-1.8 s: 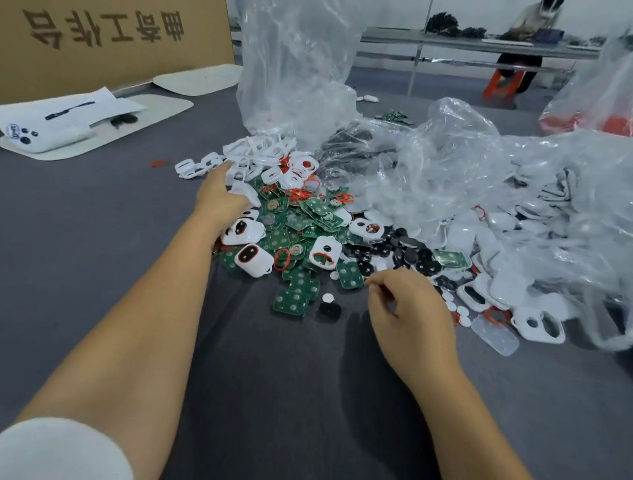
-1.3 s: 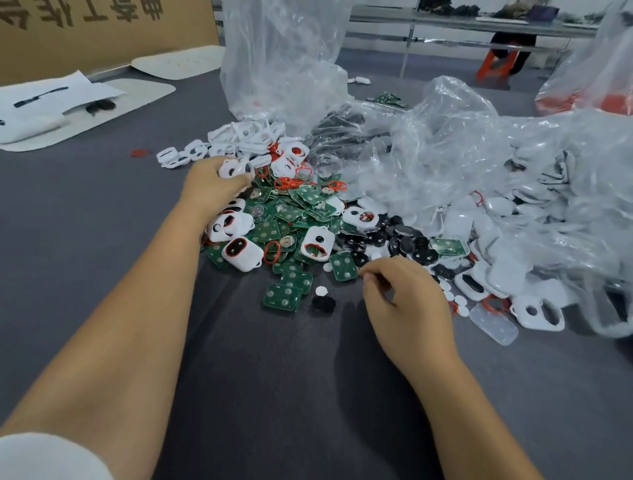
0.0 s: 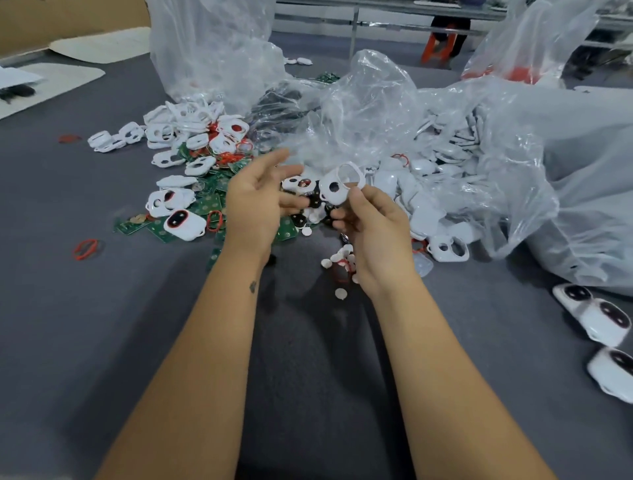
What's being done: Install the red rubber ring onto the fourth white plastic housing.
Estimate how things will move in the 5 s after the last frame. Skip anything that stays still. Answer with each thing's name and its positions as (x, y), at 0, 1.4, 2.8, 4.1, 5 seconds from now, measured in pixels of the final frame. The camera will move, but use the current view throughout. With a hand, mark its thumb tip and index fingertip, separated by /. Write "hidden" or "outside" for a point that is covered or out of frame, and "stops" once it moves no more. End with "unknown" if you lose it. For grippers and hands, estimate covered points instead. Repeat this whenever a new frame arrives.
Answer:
white plastic housing: (340, 183) (257, 181) (303, 196) (316, 212) (340, 215)
red rubber ring: (342, 265) (341, 268) (337, 198) (340, 203) (350, 203)
left hand: (275, 174)/(290, 152) (249, 169)/(256, 173) (332, 194)/(333, 195) (328, 183)/(342, 203) (344, 206)/(354, 214)
right hand: (348, 193)/(340, 192) (336, 278)/(346, 268) (356, 205)/(345, 196) (347, 205)/(348, 198) (358, 211)/(349, 196)

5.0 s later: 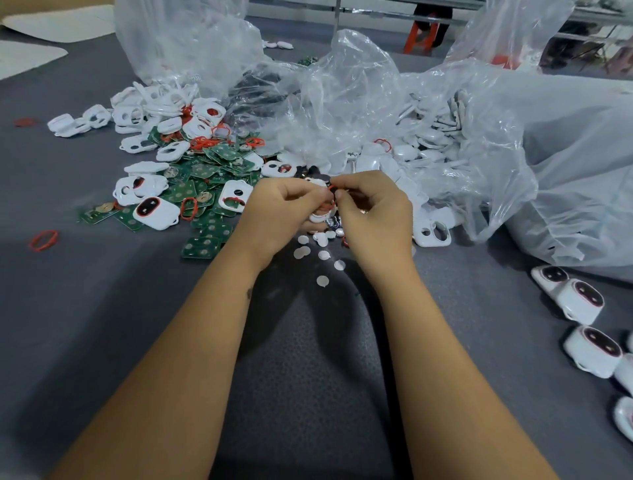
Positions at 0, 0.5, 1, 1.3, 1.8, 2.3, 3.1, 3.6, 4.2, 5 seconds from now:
white plastic housing: (319, 200) (319, 197) (313, 182) (317, 184) (313, 184) (310, 184) (311, 182) (323, 183) (319, 180) (314, 186)
left hand: (324, 190)/(334, 198) (323, 188)/(335, 192) (317, 189)/(316, 184) (314, 183)/(313, 184) (319, 190)/(321, 182) (313, 190)/(321, 183) (311, 188)/(314, 181) (334, 188)/(320, 185) stops
right hand: (338, 195)/(328, 180) (326, 194)/(334, 170) (325, 195)/(332, 177) (327, 199)/(328, 182) (320, 201)/(327, 180) (312, 201)/(321, 176) (317, 196)/(326, 177) (337, 184)/(335, 201) (335, 192)/(331, 196) (323, 195)/(322, 196)

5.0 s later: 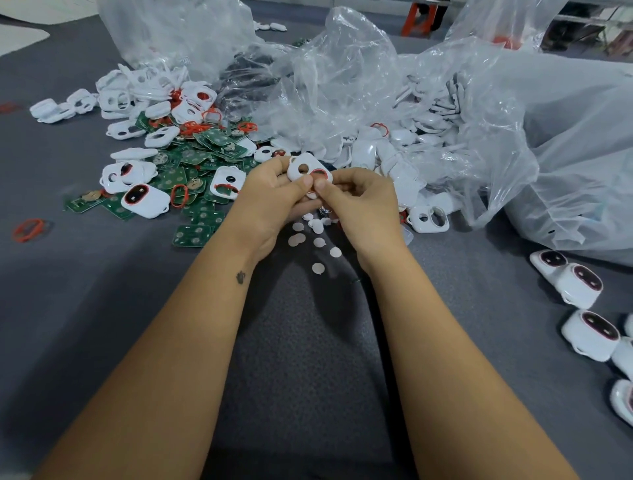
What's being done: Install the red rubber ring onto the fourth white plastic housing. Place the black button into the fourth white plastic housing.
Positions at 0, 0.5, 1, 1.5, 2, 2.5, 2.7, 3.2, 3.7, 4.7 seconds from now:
white plastic housing: (309, 171) (324, 157) (318, 158) (326, 152) (313, 159) (285, 154) (197, 142) (233, 151) (275, 160) (296, 171)
red rubber ring: (318, 178) (322, 169) (314, 169) (326, 162) (314, 174) (237, 158) (203, 151) (237, 161) (282, 171) (305, 176)
left hand: (311, 178)/(316, 167) (312, 177)/(321, 156) (307, 170)/(315, 139) (315, 167)/(317, 147) (309, 163)/(311, 156) (285, 139)/(311, 157) (166, 127)/(218, 133) (208, 132)/(252, 150) (287, 150)/(300, 157) (305, 167)/(290, 154)
right hand: (318, 181)/(317, 182) (333, 170)/(323, 171) (323, 182)/(320, 169) (336, 170)/(324, 163) (323, 179)/(314, 176) (307, 187)/(308, 157) (380, 180)/(368, 156) (330, 202)/(328, 205) (331, 178)/(317, 174) (330, 168)/(332, 157)

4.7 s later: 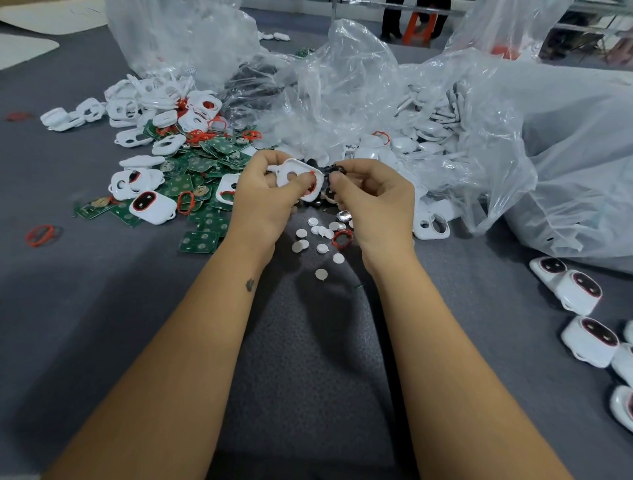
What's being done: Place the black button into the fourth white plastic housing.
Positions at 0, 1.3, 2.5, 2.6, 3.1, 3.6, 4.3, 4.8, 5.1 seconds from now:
white plastic housing: (300, 179) (325, 184) (289, 167) (298, 173) (321, 182) (325, 189) (329, 188) (330, 187) (334, 185)
red rubber ring: (309, 183) (331, 186) hidden hidden hidden hidden hidden hidden hidden
black oval button: (331, 176) (330, 185) (297, 175) (305, 181) (325, 191) (327, 198) (334, 199) stops
small white round button: hidden hidden (325, 204) (331, 194) (345, 173) (344, 173) (336, 181) stops
left hand: (309, 175)/(294, 162) (321, 187)/(342, 173) (293, 175)/(302, 175) (301, 180)/(308, 186) (319, 187)/(340, 176) (324, 196)/(335, 182) (331, 197)/(339, 179) stops
right hand: (333, 176)/(335, 166) (335, 184)/(333, 169) (330, 209)/(330, 210) (335, 199)/(335, 195) (346, 176)/(343, 167) (348, 175)/(345, 169) (341, 176)/(340, 172) (340, 177)/(339, 172) (339, 181)/(346, 168)

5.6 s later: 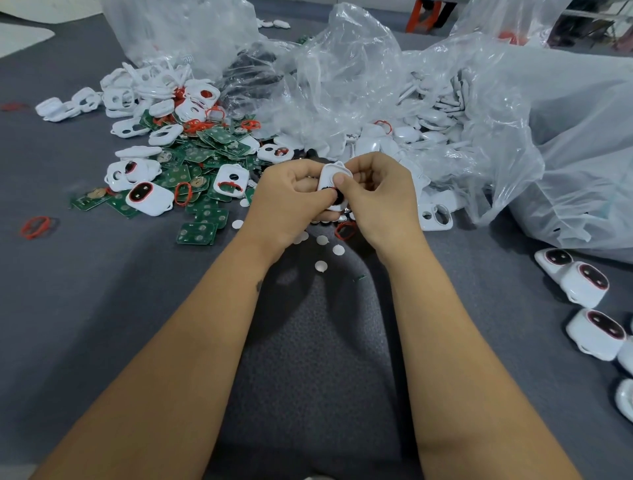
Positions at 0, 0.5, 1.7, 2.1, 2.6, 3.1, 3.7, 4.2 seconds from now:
right hand: (339, 177)/(341, 172) (336, 179)/(325, 161) (341, 181)/(334, 178) (341, 181)/(333, 178) (341, 181)/(333, 177) (342, 183)/(335, 179) (340, 187)/(342, 182) (340, 175)/(346, 160)

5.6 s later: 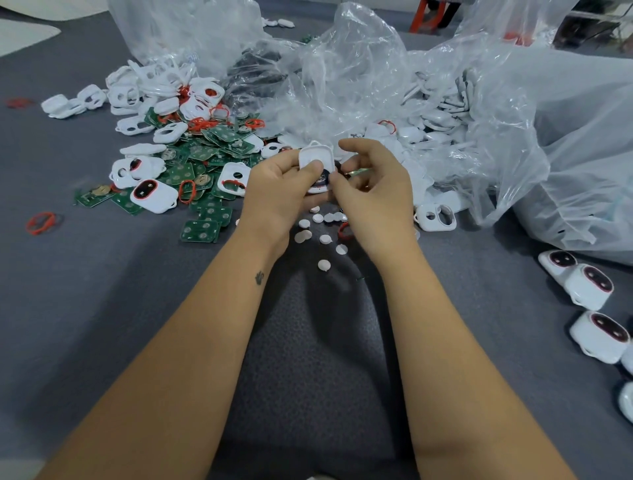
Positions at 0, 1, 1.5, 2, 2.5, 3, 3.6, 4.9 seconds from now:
white plastic housing: (318, 166) (328, 170) (337, 165) (329, 167) (327, 170) (318, 176) (331, 162) (323, 169)
red rubber ring: hidden hidden (339, 176) (333, 176) (334, 184) (321, 190) (332, 172) (322, 183)
black oval button: (321, 179) (333, 177) (339, 176) (333, 176) (334, 184) (321, 190) (332, 172) (322, 183)
small white round button: hidden hidden (335, 158) (327, 157) (325, 159) (316, 164) (331, 153) (323, 163)
left hand: (316, 167)/(327, 160) (311, 160)/(338, 166) (316, 157)/(314, 149) (312, 144)/(318, 137) (313, 145)/(325, 124) (316, 153)/(322, 132) (314, 141)/(323, 153) (316, 172)/(326, 168)
right hand: (334, 177)/(335, 151) (313, 181)/(325, 178) (343, 171)/(333, 174) (339, 169)/(331, 174) (337, 177)/(342, 180) (321, 185)/(319, 183) (339, 168)/(327, 169) (326, 179)/(319, 171)

